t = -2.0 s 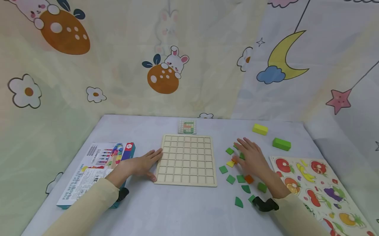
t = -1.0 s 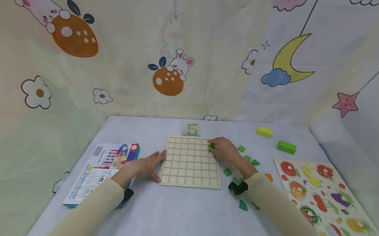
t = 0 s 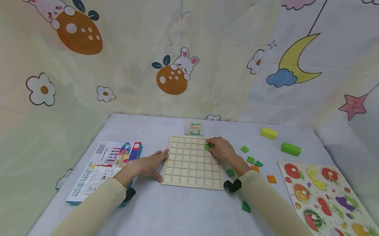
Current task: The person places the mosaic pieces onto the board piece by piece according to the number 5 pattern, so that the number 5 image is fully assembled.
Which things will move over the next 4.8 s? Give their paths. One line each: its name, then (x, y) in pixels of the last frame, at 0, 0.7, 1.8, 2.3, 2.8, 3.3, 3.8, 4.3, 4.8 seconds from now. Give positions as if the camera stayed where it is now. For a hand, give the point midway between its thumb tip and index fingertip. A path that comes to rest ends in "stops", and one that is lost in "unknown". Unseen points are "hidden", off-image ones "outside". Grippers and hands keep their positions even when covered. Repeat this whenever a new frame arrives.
light green square tile: (245, 149) (245, 149) (200, 146) stops
light green square tile: (250, 160) (250, 160) (250, 160) (250, 160) (250, 160) (250, 157) (210, 145) (194, 145) (194, 145)
right hand: (208, 145) (244, 148) (200, 144) (212, 142) (250, 154) (250, 155) (209, 144) (192, 144) (193, 143)

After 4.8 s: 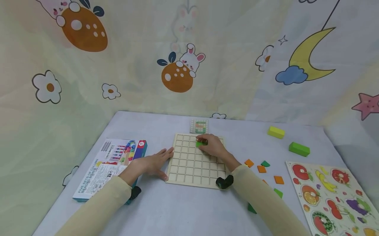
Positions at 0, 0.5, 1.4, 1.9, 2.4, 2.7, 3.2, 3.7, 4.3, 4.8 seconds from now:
dark green quarter-circle tile: (265, 164) (265, 164) (266, 161) (258, 155) (202, 143) (193, 143) stops
orange square tile: (249, 163) (249, 163) (249, 163) (249, 163) (249, 163) (249, 163) (249, 163) (249, 163) (250, 164) (240, 154)
right hand: (198, 142) (241, 148) (267, 159) (258, 153) (201, 142) (192, 142) (193, 140) (237, 149) (251, 163) (240, 152)

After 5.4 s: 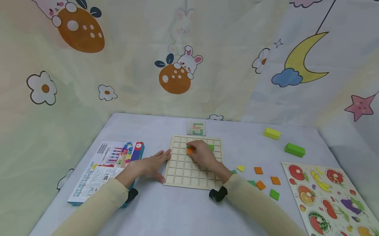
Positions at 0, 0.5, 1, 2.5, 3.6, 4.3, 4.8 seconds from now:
orange square tile: (258, 170) (258, 170) hidden (189, 157) stops
orange square tile: (261, 186) (261, 186) (261, 186) (261, 186) hidden (260, 184) (233, 170)
right hand: (189, 150) (189, 151) (240, 155) (187, 157) (216, 154) (261, 184) (232, 170)

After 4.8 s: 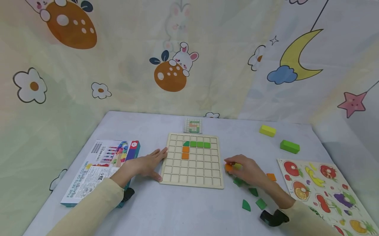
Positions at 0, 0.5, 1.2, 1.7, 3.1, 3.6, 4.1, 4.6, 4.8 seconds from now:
orange square tile: (229, 168) (193, 156) stops
orange square tile: (271, 177) (271, 177) (271, 177) hidden (200, 156) stops
yellow quarter-circle tile: (237, 165) (237, 165) (237, 165) (237, 165) (237, 165) (237, 165) (237, 165) (237, 164) (232, 159)
right hand: (228, 168) (191, 156) (201, 154) (262, 168) (198, 156) (202, 155) (239, 164) (236, 165) (230, 160)

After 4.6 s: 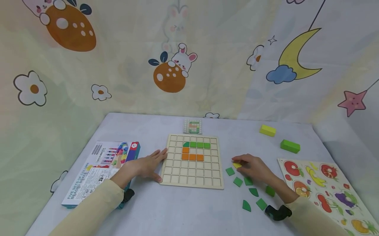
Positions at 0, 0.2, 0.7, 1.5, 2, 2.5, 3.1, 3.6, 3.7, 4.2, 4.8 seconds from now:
yellow quarter-circle tile: (237, 165) (232, 159) (208, 157) stops
green square tile: (230, 171) (230, 171) (230, 171) (230, 171) (230, 171) (228, 169) (208, 164) stops
green square tile: (237, 182) (237, 182) (237, 182) (237, 182) (237, 182) (237, 182) (237, 182) (237, 182) (237, 182) (237, 182) (219, 171)
right hand: (236, 166) (230, 161) (206, 157) (212, 158) (232, 164) (227, 170) (206, 165) (210, 163) (216, 161) (236, 180) (217, 171)

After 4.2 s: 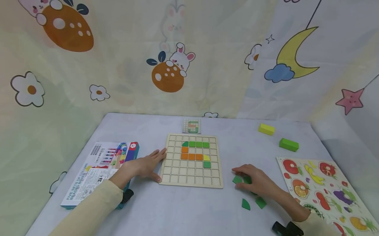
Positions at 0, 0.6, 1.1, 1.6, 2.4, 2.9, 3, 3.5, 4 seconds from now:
green square tile: (237, 180) (218, 171) (207, 171) stops
dark green quarter-circle tile: (252, 191) (252, 191) (252, 191) (252, 191) (253, 190) (249, 187) (245, 185) (210, 180) (207, 180)
right hand: (235, 179) (216, 171) (205, 172) (219, 167) (252, 189) (248, 187) (243, 185) (208, 180) (204, 181)

